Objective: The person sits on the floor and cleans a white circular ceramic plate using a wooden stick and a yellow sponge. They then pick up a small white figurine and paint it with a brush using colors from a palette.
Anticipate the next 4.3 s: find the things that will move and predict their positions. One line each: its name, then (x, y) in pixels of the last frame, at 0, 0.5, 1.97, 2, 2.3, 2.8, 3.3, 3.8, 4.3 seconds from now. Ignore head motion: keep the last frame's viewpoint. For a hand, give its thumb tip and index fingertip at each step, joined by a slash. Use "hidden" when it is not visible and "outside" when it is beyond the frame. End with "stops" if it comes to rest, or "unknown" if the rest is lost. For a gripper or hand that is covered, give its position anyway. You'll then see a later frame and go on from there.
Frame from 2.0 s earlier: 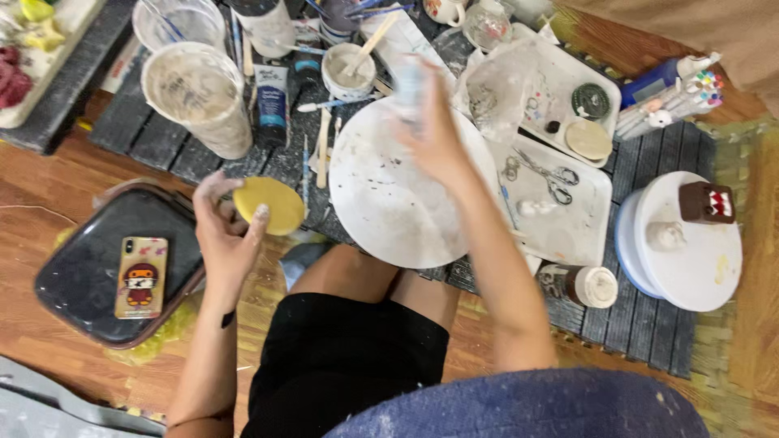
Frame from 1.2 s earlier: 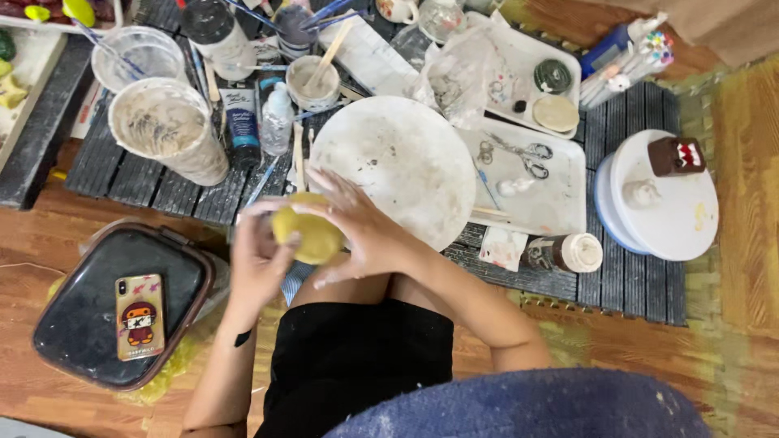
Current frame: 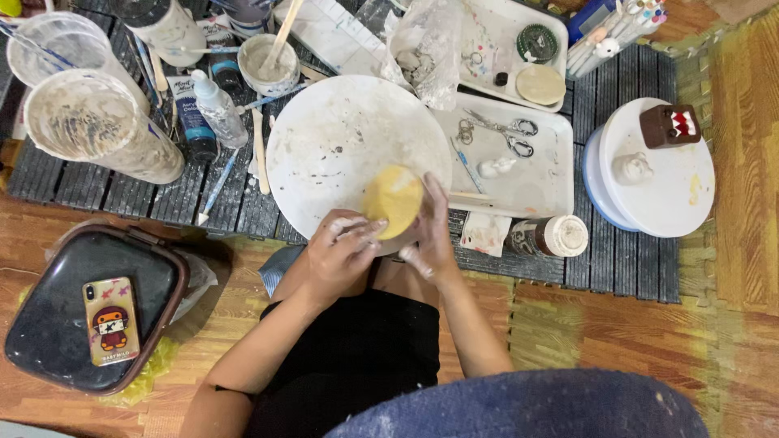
round yellow sponge: (393, 202) (397, 203) (305, 168) (308, 179) (333, 184) (295, 167) (376, 121) (386, 156) (401, 124)
left hand: (378, 236)/(380, 222) (383, 251)/(380, 225) (266, 179)/(242, 150) (263, 177)/(242, 149) (263, 176)/(249, 150) (265, 175)/(243, 150) (265, 186)/(271, 159) (260, 171)/(259, 151) (277, 168)/(282, 156)
right hand: (402, 250)/(433, 172) (404, 214)/(411, 182) (335, 176)/(304, 161) (339, 188)/(307, 174) (354, 188)/(333, 178) (325, 176)/(300, 165) (399, 131)/(382, 114) (407, 167)/(390, 155) (423, 139)/(409, 121)

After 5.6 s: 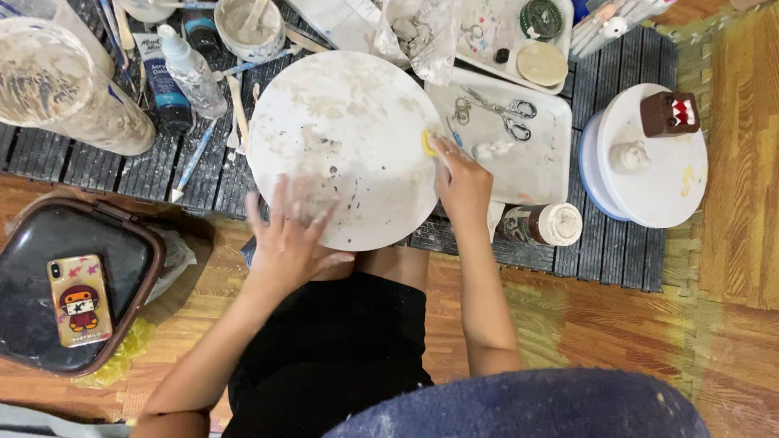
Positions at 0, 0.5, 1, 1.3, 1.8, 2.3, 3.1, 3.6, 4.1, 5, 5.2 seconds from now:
round yellow sponge: (430, 142) (363, 219) (411, 206) (409, 203) (396, 186) (397, 185) (375, 214) (371, 219) (371, 215) (360, 192) (361, 194)
large clay-smeared plastic cup: (63, 89) (63, 89) (63, 89) (63, 89) (66, 83) (229, 180) (318, 211) (318, 208) (313, 199) (306, 197) (304, 198)
left hand: (351, 253)/(331, 195) (370, 240)/(332, 192) (353, 247)/(348, 218) (281, 205)/(232, 178) (149, 127)/(27, 105) (244, 172)/(158, 141) (296, 214)/(290, 177) (300, 218)/(289, 176) (301, 213)/(276, 169) (287, 211)/(266, 171) (288, 209)/(262, 169)
right hand: (446, 158)/(433, 139) (389, 231)/(369, 220) (420, 197)/(409, 177) (418, 193)/(408, 172) (408, 176)/(398, 154) (408, 179)/(412, 162) (380, 214)/(385, 213) (383, 228)/(388, 224) (381, 221)/(383, 215) (368, 213)/(370, 210) (370, 213)/(370, 211)

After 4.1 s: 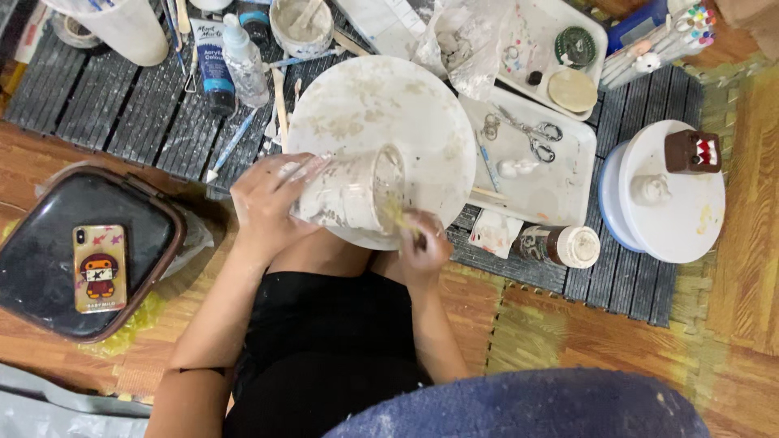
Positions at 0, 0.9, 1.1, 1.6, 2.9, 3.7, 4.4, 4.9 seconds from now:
round yellow sponge: (397, 214) (392, 190) (393, 193) (477, 205) (462, 204) (470, 217) (464, 221) (498, 225)
large clay-smeared plastic cup: (351, 191) (346, 188) (344, 189) (139, 90) (157, 92) stops
left hand: (336, 203)/(321, 158) (324, 200)/(312, 159) (325, 198)/(308, 157) (190, 143)/(98, 114) (351, 203)/(343, 161) (376, 221)/(360, 169) (371, 234)/(368, 186) (356, 234)/(355, 189)
right hand: (405, 222)/(409, 215) (397, 211)/(400, 208) (399, 212)/(400, 210) (488, 203)/(502, 188) (475, 211)/(487, 194) (486, 223)/(500, 206) (479, 225)/(489, 211) (503, 232)/(532, 214)

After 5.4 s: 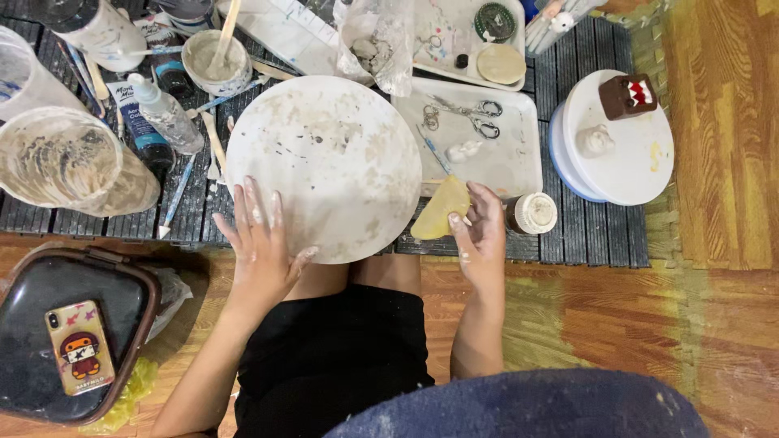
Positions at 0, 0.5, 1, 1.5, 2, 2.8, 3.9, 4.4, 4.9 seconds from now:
round yellow sponge: (441, 209) (309, 83) (280, 23) (308, 35) stops
left hand: (317, 249)/(277, 193) (306, 246)/(277, 197) (294, 253)/(265, 203) (300, 255)/(264, 205) (349, 229)/(340, 201) (357, 250)/(360, 228) (355, 243)/(357, 225) (374, 250)/(379, 228) (466, 257)/(463, 234)
right hand: (451, 217)/(471, 186) (326, 82)/(330, 51) (300, 33)/outside outside (438, 216)/(376, 149) (453, 223)/(467, 201) (445, 245)/(460, 228) (457, 241)/(463, 233) (463, 240)/(473, 235)

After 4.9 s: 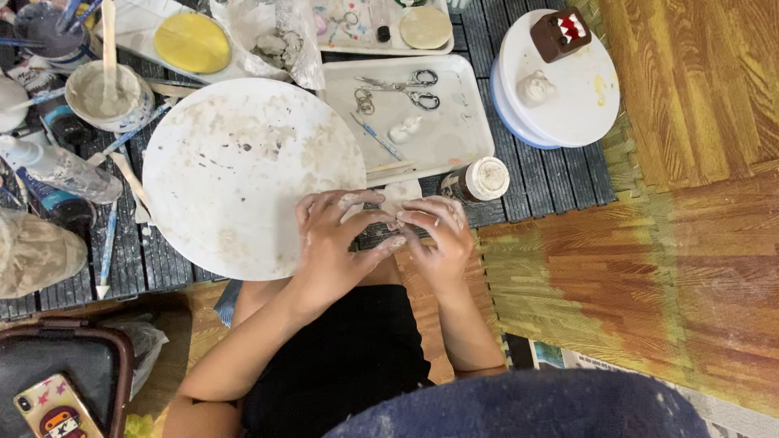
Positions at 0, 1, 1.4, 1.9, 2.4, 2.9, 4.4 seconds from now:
large clay-smeared plastic cup: (33, 252) (33, 252) (33, 252) (33, 252) outside outside (15, 223)
flat wooden stirring stick: (108, 49) (108, 49) (108, 49) (129, 88) (123, 82) (130, 94) (111, 52)
left hand: (395, 242)/(387, 219) (277, 250)/(263, 219) (132, 309)/(106, 296) (91, 322)/(62, 319) (41, 284)/outside (33, 265)/outside (404, 220)/(395, 204)
right hand: (398, 221)/(404, 214) (312, 219)/(312, 215) (133, 123)/(133, 113) (61, 89)/(46, 83) (35, 71)/outside (52, 93)/(40, 85) (408, 215)/(415, 212)

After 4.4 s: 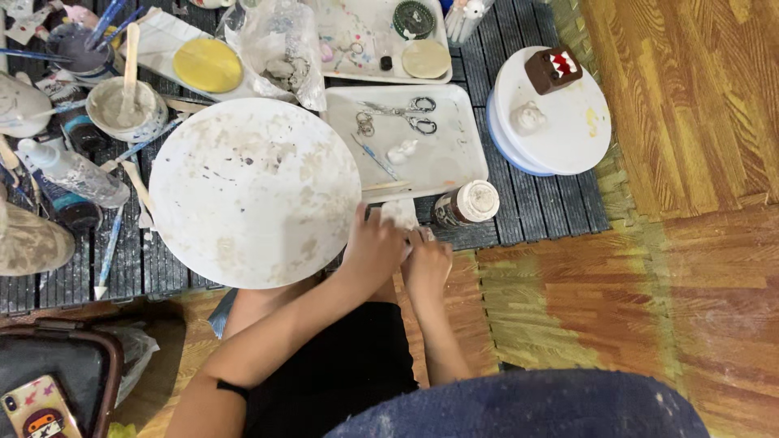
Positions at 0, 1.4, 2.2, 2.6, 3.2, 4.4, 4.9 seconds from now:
small white animal figurine: (402, 151) (400, 140) (358, 189) (324, 235) (295, 237) (296, 249) (298, 244)
left hand: (400, 246)/(392, 230) (395, 154)/(377, 121) (342, 192)/(358, 187) (303, 249)/(317, 225) (278, 259)/(292, 227) (305, 276)/(277, 246) (307, 272)/(279, 250)
right hand: (404, 241)/(411, 238) (415, 247)/(410, 232) (381, 239)/(385, 227) (340, 252)/(346, 238) (315, 286)/(318, 253) (331, 255)/(349, 238) (332, 263)/(348, 249)

